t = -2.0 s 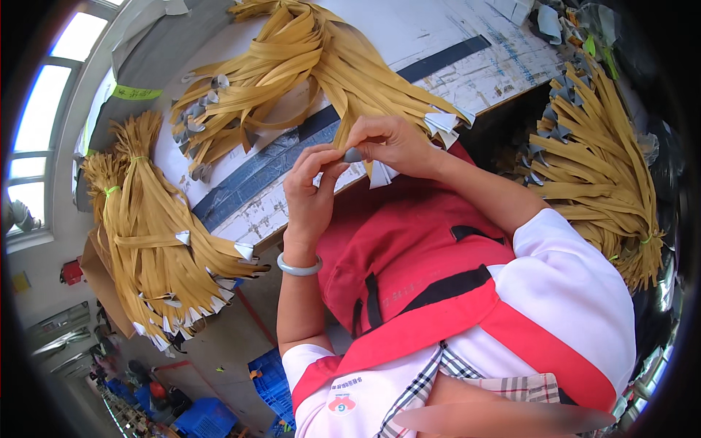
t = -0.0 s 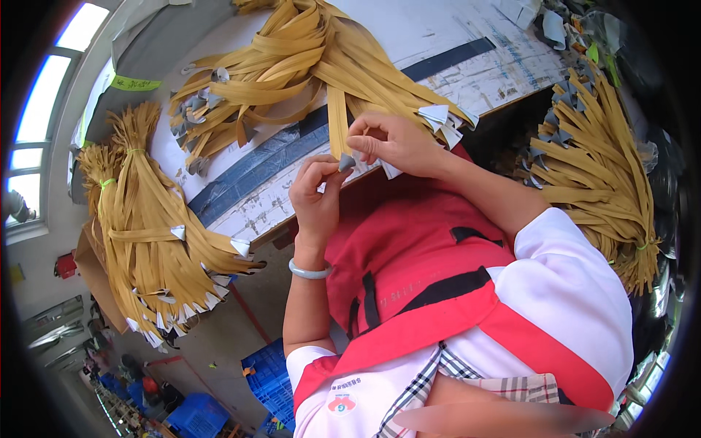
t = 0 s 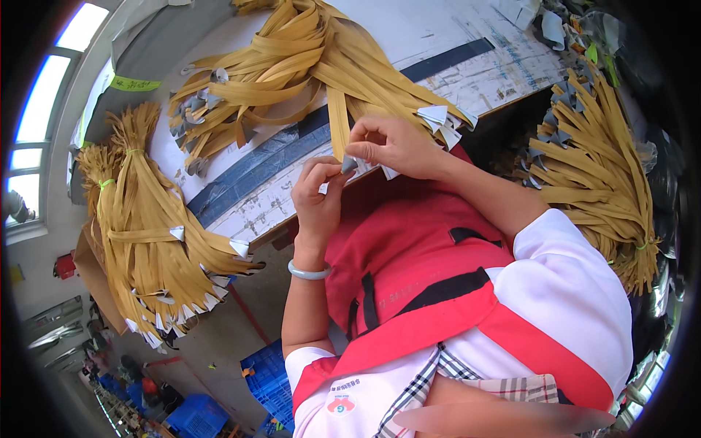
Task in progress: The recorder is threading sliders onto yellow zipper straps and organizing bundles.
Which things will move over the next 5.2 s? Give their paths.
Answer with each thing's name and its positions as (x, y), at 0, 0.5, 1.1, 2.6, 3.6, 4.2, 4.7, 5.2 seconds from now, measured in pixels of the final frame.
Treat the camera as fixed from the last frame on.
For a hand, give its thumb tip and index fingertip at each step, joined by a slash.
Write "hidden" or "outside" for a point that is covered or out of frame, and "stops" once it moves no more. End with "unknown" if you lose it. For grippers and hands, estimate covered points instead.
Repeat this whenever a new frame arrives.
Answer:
yellow strap with gray tip: hidden hidden hidden (344, 114) (335, 98) (327, 105) hidden hidden
left hand: (344, 172)/(342, 167) (318, 169)/(312, 172) (344, 182)/(339, 183) (371, 182)/(373, 182) (334, 154)/(332, 155) (304, 166)/(301, 170) (303, 177)/(303, 172) (376, 181)/(379, 175)
right hand: (351, 158)/(355, 160) (355, 148)/(361, 154) (352, 157)/(361, 162) (384, 175)/(384, 169) (347, 151)/(348, 143) (366, 125)/(371, 133) (420, 121)/(424, 116) (429, 147)/(436, 139)

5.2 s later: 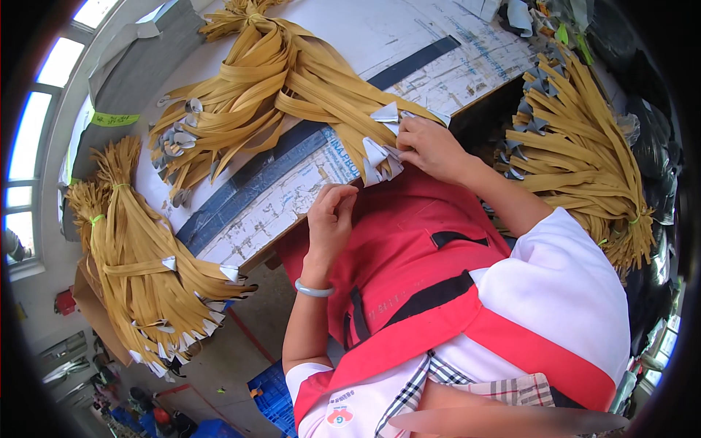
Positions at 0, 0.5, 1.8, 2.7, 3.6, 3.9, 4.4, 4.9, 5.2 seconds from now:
yellow strap with gray tip: hidden (309, 119) (290, 122) hidden hidden hidden hidden hidden hidden
left hand: (351, 196)/(353, 190) (349, 175)/(344, 168) (302, 186)/(298, 190) (350, 178)/(344, 171) (310, 182)/(308, 177) (301, 195)/(302, 196) (273, 203)/(270, 198) (348, 168)/(349, 159) (356, 179)/(359, 174)
right hand: (400, 155)/(406, 146) (360, 164)/(351, 157) (329, 157)/(341, 162) (360, 173)/(362, 162) (325, 170)/(327, 167) (328, 174)/(337, 178) (408, 141)/(390, 138) (389, 144)/(383, 140) (407, 130)/(401, 127)

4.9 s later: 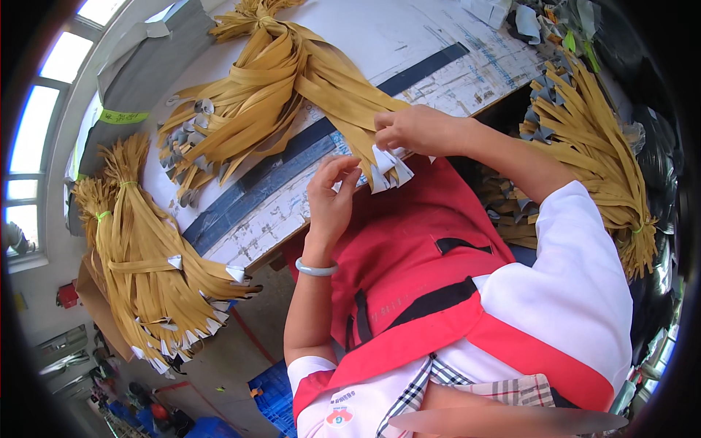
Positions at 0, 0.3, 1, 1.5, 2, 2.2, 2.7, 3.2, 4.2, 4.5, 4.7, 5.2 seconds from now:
yellow strap with gray tip: hidden hidden hidden hidden hidden hidden hidden hidden hidden (342, 122) (323, 117) (320, 113)
left hand: (357, 173)/(357, 164) (364, 184)/(367, 179) (352, 174)/(341, 162) (332, 179)/(324, 173) (325, 168)/(317, 168) (322, 169)/(316, 171) (326, 180)/(327, 170) (329, 178)/(326, 177) (376, 199)/(380, 193) (380, 192)/(377, 183) (357, 189)/(355, 184) (329, 176)/(326, 176)
right hand: (397, 150)/(391, 146) (415, 136)/(409, 133) (347, 161)/(351, 161) (339, 180)/(340, 171) (329, 164)/(337, 160) (331, 170)/(340, 167) (338, 170)/(341, 170) (341, 160)/(348, 162) (418, 176)/(417, 172) (386, 187)/(392, 181) (369, 193)/(366, 184) (341, 181)/(344, 173)

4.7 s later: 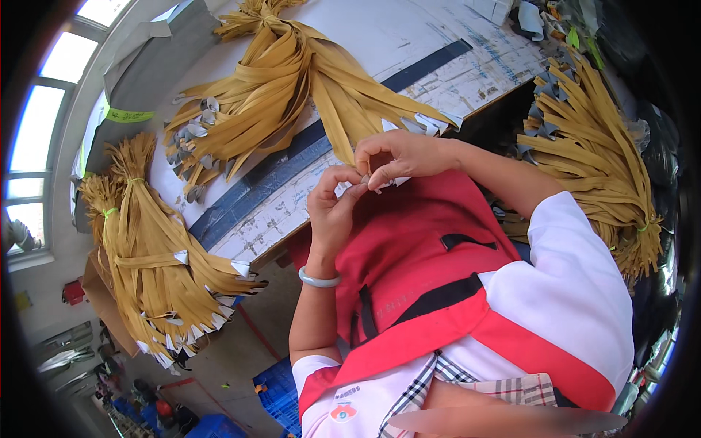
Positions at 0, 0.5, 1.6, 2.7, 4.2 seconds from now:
left hand: (361, 184)/(359, 179) (334, 170)/(331, 170) (191, 209)/(189, 208) (353, 168)/(349, 163) (209, 183)/(207, 180)
right hand: (372, 187)/(370, 178) (345, 175)/(348, 167) (388, 125)/(393, 129) (353, 160)/(357, 158) (360, 133)/(366, 132)

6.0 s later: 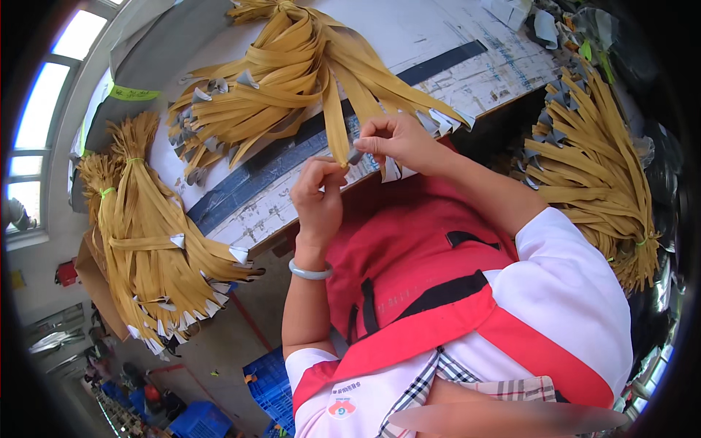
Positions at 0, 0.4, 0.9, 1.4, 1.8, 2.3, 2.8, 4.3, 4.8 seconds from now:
yellow strap with gray tip: hidden (365, 110) (339, 96) (334, 95) (337, 98) (279, 104) hidden hidden hidden
yellow strap with gray tip: hidden hidden hidden hidden hidden hidden (375, 107) (339, 102) hidden
left hand: (336, 167)/(336, 169) (311, 178)/(309, 173) (358, 173)/(354, 166) (341, 161)/(339, 161) (331, 165)/(331, 160) (227, 171)/(228, 171) (365, 189)/(368, 185) (340, 170)/(341, 168) (237, 176)/(235, 170)
right hand: (358, 141)/(363, 148) (393, 179)/(391, 172) (368, 166)/(371, 159) (349, 152)/(353, 144) (346, 155)/(348, 151) (389, 117)/(395, 124) (423, 165)/(417, 160) (351, 152)/(358, 154) (423, 123)/(412, 121)

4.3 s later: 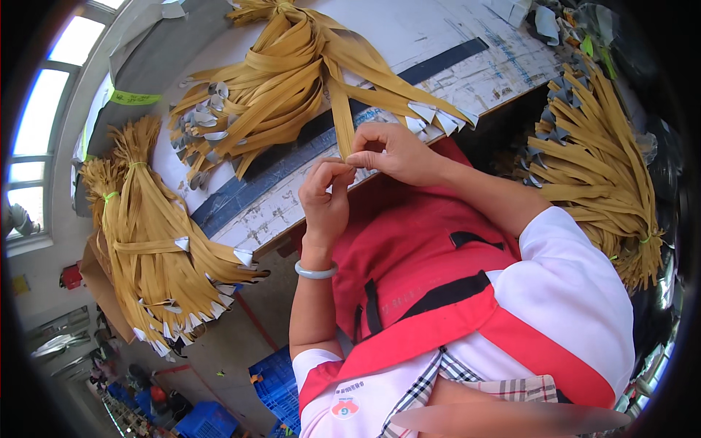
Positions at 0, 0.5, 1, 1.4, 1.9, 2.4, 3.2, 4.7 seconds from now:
yellow strap with gray tip: hidden (353, 94) (342, 91) (346, 85) (342, 88) (341, 101) (334, 83) hidden
left hand: (343, 172)/(343, 171) (240, 180)/(237, 174) (372, 158)/(373, 149) (381, 171)/(383, 165) (388, 165)/(389, 159) (368, 169)/(362, 163) (338, 154)/(331, 148) (355, 184)/(357, 179)
right hand: (353, 155)/(360, 157) (424, 124)/(413, 122) (409, 129)/(407, 126) (425, 107)/(422, 106) (410, 110)/(409, 102) (364, 150)/(367, 160) (341, 153)/(350, 147) (465, 120)/(474, 118)

